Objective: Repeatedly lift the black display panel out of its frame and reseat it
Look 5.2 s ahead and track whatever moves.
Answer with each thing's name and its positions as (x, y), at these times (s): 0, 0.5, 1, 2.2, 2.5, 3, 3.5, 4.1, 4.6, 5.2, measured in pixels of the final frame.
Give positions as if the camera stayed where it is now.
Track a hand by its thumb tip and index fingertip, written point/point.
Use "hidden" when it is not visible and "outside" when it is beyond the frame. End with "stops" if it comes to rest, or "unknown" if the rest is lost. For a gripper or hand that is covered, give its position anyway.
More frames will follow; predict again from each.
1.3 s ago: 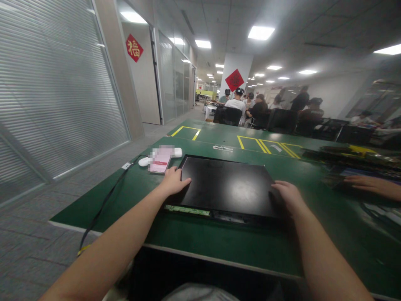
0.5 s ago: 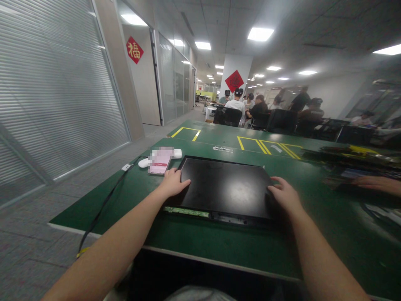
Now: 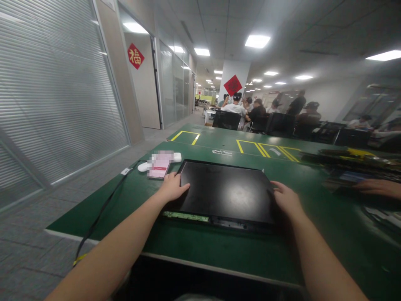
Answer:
left hand: (188, 184)/(181, 179) (188, 184)/(181, 179) (187, 185)/(180, 178) (175, 180)/(177, 179) (172, 181)/(180, 177) (180, 177)/(181, 169) (184, 175)/(180, 166) (182, 178)/(185, 171) (188, 176)/(188, 168) (188, 173)/(188, 164)
right hand: (274, 191)/(270, 183) (274, 192)/(271, 183) (273, 187)/(271, 183) (276, 199)/(273, 194) (277, 200)/(273, 193) (280, 200)/(277, 193) (280, 200)/(275, 193) stops

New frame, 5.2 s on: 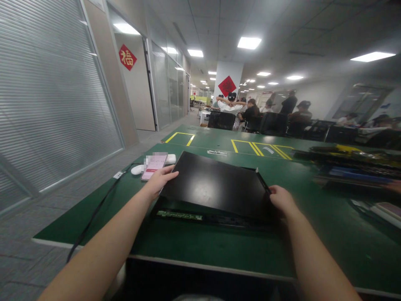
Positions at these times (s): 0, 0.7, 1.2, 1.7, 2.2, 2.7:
black display panel: (220, 184) (224, 172) (250, 172) (298, 176) (293, 177) (292, 177)
left hand: (182, 174)/(182, 166) (171, 167)/(173, 158) (179, 174)/(179, 169) (181, 181)/(182, 177) (181, 182)/(182, 179) (182, 184)/(183, 181)

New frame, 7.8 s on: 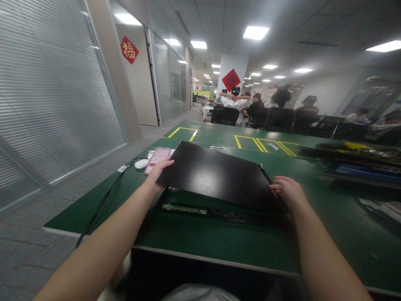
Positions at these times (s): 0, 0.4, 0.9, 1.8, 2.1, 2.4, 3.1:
left hand: (175, 163)/(179, 156) (176, 163)/(180, 157) (180, 166)/(184, 158) (181, 168)/(185, 161) (182, 169)/(185, 162) (182, 169)/(185, 162) (183, 171)/(185, 166)

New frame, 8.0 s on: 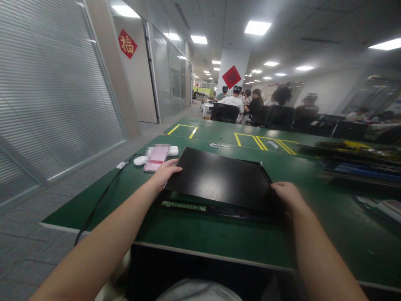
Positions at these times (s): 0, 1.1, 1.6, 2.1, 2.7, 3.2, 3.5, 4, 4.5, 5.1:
left hand: (183, 169)/(183, 161) (185, 176)/(180, 173) (182, 175)/(180, 172) (182, 175)/(179, 170) (183, 174)/(179, 167) (187, 193)/(192, 174) (185, 199)/(193, 178) (183, 201)/(193, 176) (183, 201)/(194, 177) (184, 201)/(195, 180)

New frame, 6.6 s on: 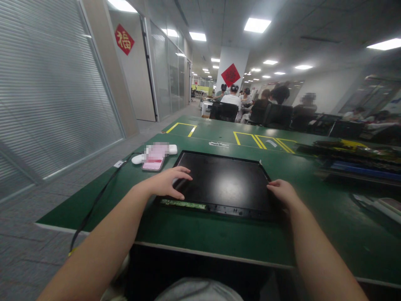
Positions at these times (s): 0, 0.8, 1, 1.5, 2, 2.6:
left hand: (184, 197)/(192, 181) (170, 174)/(178, 172) (170, 174)/(178, 172) (170, 176)/(179, 171) (172, 174)/(179, 169) (171, 174)/(178, 165)

